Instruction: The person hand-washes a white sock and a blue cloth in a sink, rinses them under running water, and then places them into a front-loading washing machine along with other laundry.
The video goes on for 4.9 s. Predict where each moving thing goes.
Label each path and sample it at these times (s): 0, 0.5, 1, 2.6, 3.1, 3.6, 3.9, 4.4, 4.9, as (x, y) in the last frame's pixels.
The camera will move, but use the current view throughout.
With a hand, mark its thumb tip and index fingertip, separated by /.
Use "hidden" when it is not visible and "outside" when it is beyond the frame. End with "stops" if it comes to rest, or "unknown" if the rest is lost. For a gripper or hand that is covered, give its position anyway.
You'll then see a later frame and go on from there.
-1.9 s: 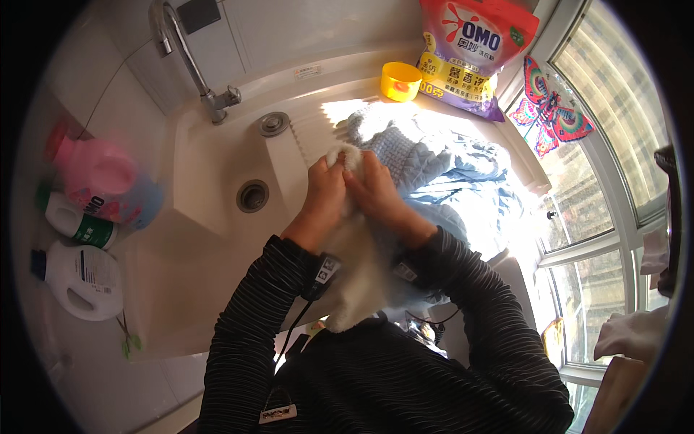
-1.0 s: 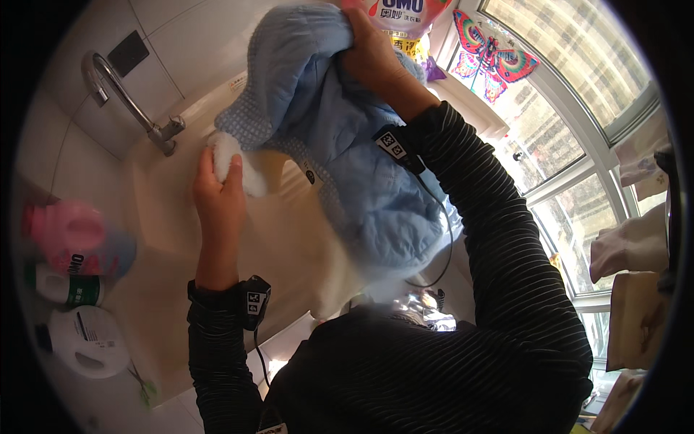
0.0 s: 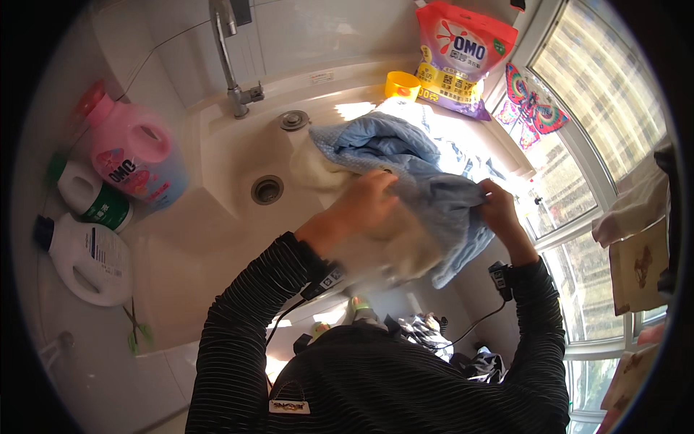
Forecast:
light blue quilted garment with white fleece collar: (407, 190) (406, 155) (406, 120) stops
left hand: (393, 200)/(394, 176) (265, 172)/(266, 168) (201, 161)/(224, 157) (234, 115)/(252, 113) (239, 113)/(254, 113) (236, 103)/(252, 103) (227, 111)/(245, 105) (251, 104)/(265, 108) (267, 116)/(266, 126)
right hand: (478, 199)/(477, 190) (427, 108)/(428, 104) (253, 92)/(263, 94) (265, 92)/(269, 97) (260, 99)/(258, 100) (240, 98)/(233, 100) (240, 104)/(236, 106) (246, 118)/(252, 125) (266, 151)/(257, 140)

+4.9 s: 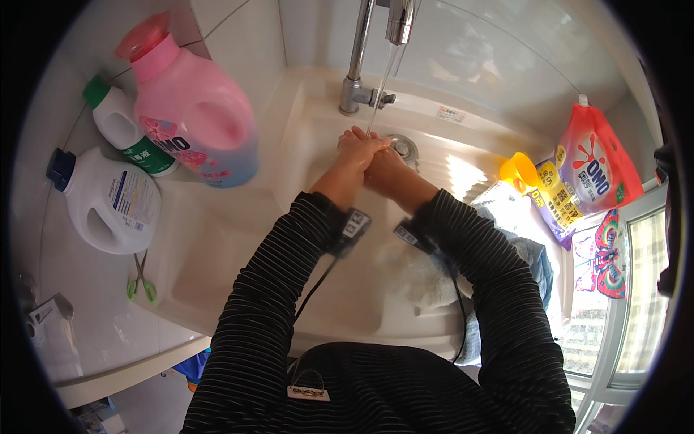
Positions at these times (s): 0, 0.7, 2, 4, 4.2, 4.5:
left hand: (378, 134)/(370, 140) (365, 107)/(379, 115) (354, 110)/(373, 113) (351, 151)/(349, 158) (355, 171)/(348, 172) (360, 202)/(349, 193)
right hand: (358, 174)/(353, 154) (367, 132)/(352, 133) (362, 118)/(353, 112) (390, 105)/(391, 108) (383, 120)/(386, 111) (417, 126)/(408, 115)

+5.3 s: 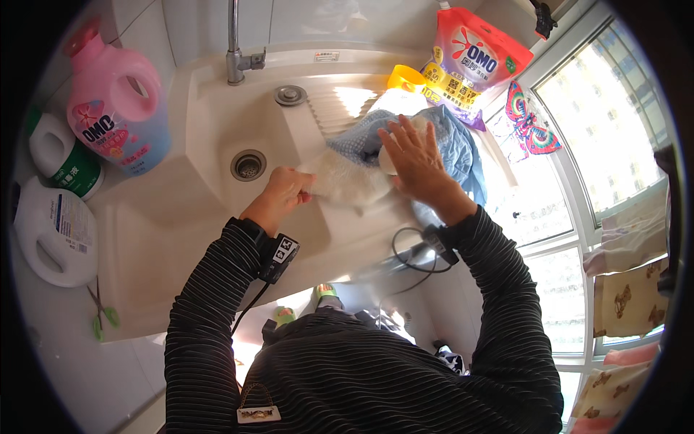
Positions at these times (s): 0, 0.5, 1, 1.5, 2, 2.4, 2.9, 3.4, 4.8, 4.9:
light blue quilted garment with white fleece collar: (407, 163) (396, 170) (377, 188) (362, 190) (332, 184) (314, 184) (325, 173) (335, 184) (298, 161) (299, 162)
left hand: (313, 175)/(307, 174) (286, 100)/(298, 96) (290, 146)/(276, 146) (296, 146)/(299, 145) (257, 149)/(255, 129) (248, 144)/(251, 134) (247, 147)/(250, 136) (256, 152)/(260, 141) stops
right hand: (400, 163)/(387, 137) (413, 169)/(407, 148) (377, 205)/(368, 188) (321, 127)/(328, 101) (292, 115)/(289, 97) (295, 141)/(295, 126) (283, 139)/(282, 129) (279, 146)/(278, 136) (267, 57)/(275, 62) (267, 57)/(274, 62)

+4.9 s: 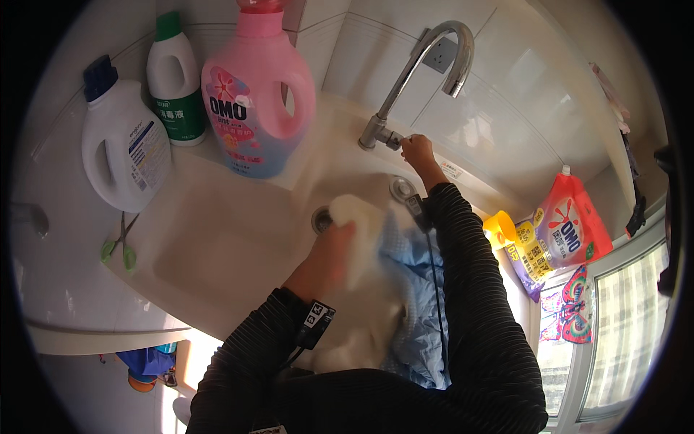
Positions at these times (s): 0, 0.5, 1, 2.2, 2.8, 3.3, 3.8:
light blue quilted garment with white fleece collar: (396, 293) (399, 286) (399, 289) (397, 286) (392, 285) (384, 282) (386, 282)
left hand: (354, 224)/(359, 217) (353, 222)/(359, 216) (353, 222)/(359, 217) (353, 221)/(360, 217) (349, 202)/(354, 194) (350, 162)/(361, 162) (373, 188)/(380, 183)
right hand: (402, 139)/(405, 146) (403, 140)/(403, 148) (404, 139)/(404, 149) (405, 140)/(404, 148) (383, 193)/(384, 191) (377, 173)/(383, 163) (372, 176)/(378, 186)

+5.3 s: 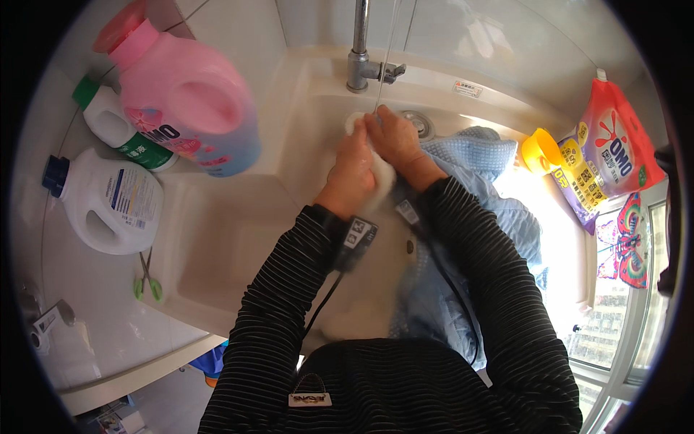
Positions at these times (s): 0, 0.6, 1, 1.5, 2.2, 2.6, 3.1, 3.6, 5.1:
light blue quilted garment with white fleece collar: (412, 250) (418, 241) (422, 229) (424, 247) (428, 236) (451, 202) (425, 247) (426, 252) (425, 235)
left hand: (354, 120)/(371, 120) (366, 120)/(385, 121) (376, 135)/(384, 136) (362, 120)/(379, 122) (387, 150)/(395, 153) (391, 126)/(403, 126) (368, 119)/(382, 115) (362, 116)/(385, 109) (355, 120)/(376, 124)
right hand: (360, 124)/(370, 125) (374, 112)/(377, 115) (388, 104)/(387, 97) (363, 126)/(370, 120) (415, 115)/(408, 104) (437, 26)/(447, 12) (375, 124)/(381, 114) (352, 132)/(360, 121) (388, 136)/(384, 119)

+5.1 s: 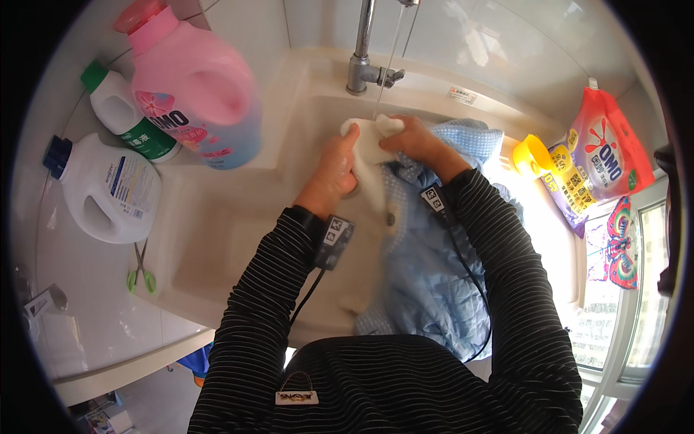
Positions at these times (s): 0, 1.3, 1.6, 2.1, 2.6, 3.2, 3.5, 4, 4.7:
light blue quilted garment with white fleece collar: (418, 233) (410, 234) (411, 233) (408, 235) (413, 236) (450, 229) (463, 229) (435, 216) (417, 220)
left hand: (354, 121)/(374, 125) (357, 134)/(367, 133) (368, 122)/(376, 121) (361, 122)/(366, 123) (372, 128)/(377, 123) (397, 162)/(407, 173) (418, 170)/(442, 199) (368, 123)/(357, 107) (366, 127)/(377, 123)
right hand: (384, 137)/(381, 121) (383, 144)/(378, 125) (372, 118)/(376, 117) (365, 130)/(373, 126) (379, 149)/(382, 135) (467, 53)/(474, 49) (513, 44)/(521, 42) (486, 102)/(491, 86) (399, 136)/(402, 128)

